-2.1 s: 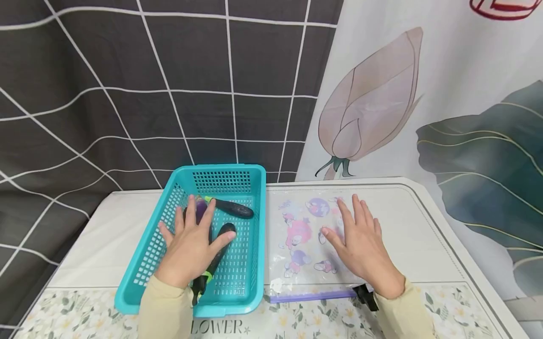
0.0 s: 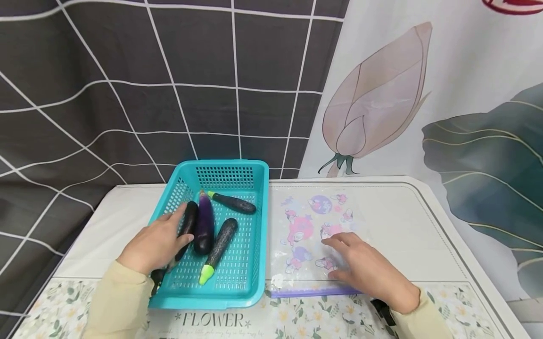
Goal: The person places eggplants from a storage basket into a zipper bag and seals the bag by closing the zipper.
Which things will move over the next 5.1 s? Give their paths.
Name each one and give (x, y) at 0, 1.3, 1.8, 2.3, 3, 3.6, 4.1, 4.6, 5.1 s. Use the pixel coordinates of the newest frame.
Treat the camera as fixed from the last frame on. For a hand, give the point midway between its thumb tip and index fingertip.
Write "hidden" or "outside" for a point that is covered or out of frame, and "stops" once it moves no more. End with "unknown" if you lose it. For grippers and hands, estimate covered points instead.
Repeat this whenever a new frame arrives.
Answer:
dark purple eggplant: (186, 229) (186, 229) (191, 228) (193, 227) (195, 219) (197, 222) (194, 221) (193, 220) (190, 220)
left hand: (190, 221) (193, 230) (192, 233) (194, 234) (196, 236) (192, 234) (190, 237) (187, 240) (182, 235)
right hand: (330, 261) (317, 293) (316, 294) (316, 294) (320, 295) (320, 292) (320, 289) (319, 284) (319, 280)

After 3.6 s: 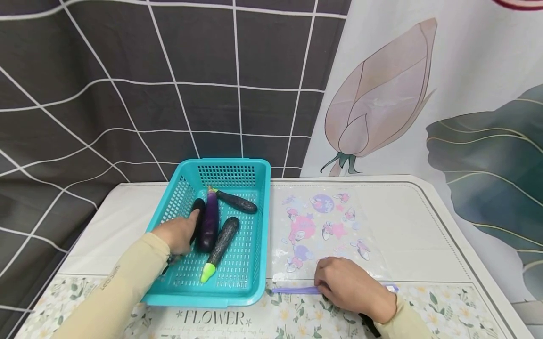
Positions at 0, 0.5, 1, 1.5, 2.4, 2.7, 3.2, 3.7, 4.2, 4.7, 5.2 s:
dark purple eggplant: (196, 221) (196, 219) (194, 219) (192, 217) (187, 215) (188, 209) (192, 205) (198, 203) (204, 210) (219, 222) (230, 233)
left hand: (194, 232) (192, 235) (188, 239) (184, 233) (175, 228) (177, 216) (177, 208) (180, 207) (187, 216) (197, 229) (211, 239)
right hand: (321, 291) (321, 288) (321, 283) (320, 280) (321, 275) (321, 274) (322, 270) (321, 271) (320, 268) stops

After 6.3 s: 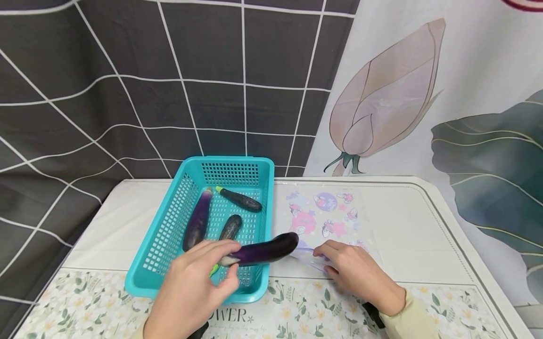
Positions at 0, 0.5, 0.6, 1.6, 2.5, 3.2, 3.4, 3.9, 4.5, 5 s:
dark purple eggplant: (261, 252) (269, 259) (270, 260) (279, 263) (286, 262) (290, 263) (292, 263) (295, 264) (300, 263) (304, 261)
left hand: (240, 259) (249, 263) (251, 264) (263, 268) (276, 270) (286, 274) (288, 275) (293, 275) (299, 274) (305, 276)

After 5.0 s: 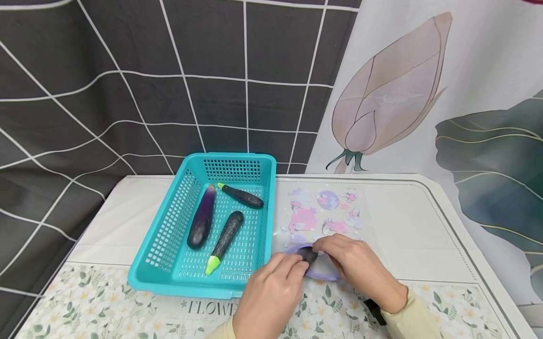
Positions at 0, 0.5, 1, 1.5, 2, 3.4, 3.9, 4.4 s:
dark purple eggplant: (305, 258) (311, 256) (315, 256) (318, 257) (320, 256) (327, 248) (329, 245) (333, 240)
left hand: (306, 273) (313, 271) (318, 271) (320, 271) (321, 273) (324, 269) (326, 268) (328, 264)

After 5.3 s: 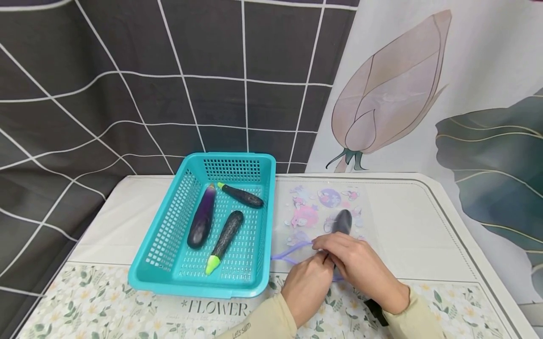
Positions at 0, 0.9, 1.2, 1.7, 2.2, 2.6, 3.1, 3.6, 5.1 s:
left hand: (334, 262) (336, 265) (337, 265) (338, 265) (340, 262) (338, 263) (339, 265) (340, 272) (321, 277)

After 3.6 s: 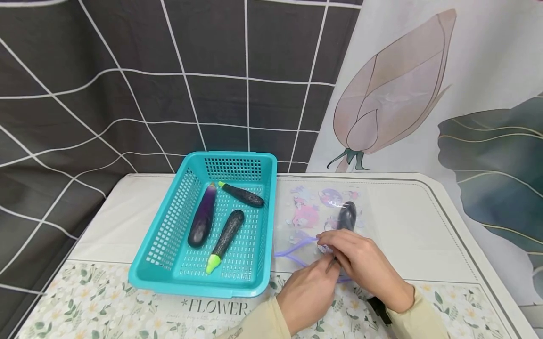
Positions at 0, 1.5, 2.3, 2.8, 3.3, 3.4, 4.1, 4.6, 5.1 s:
left hand: (341, 272) (322, 277) (272, 250) (238, 244) (223, 245) (222, 245) (218, 249) (217, 262) (218, 261)
right hand: (328, 246) (328, 246) (330, 243) (339, 239) (345, 239) stops

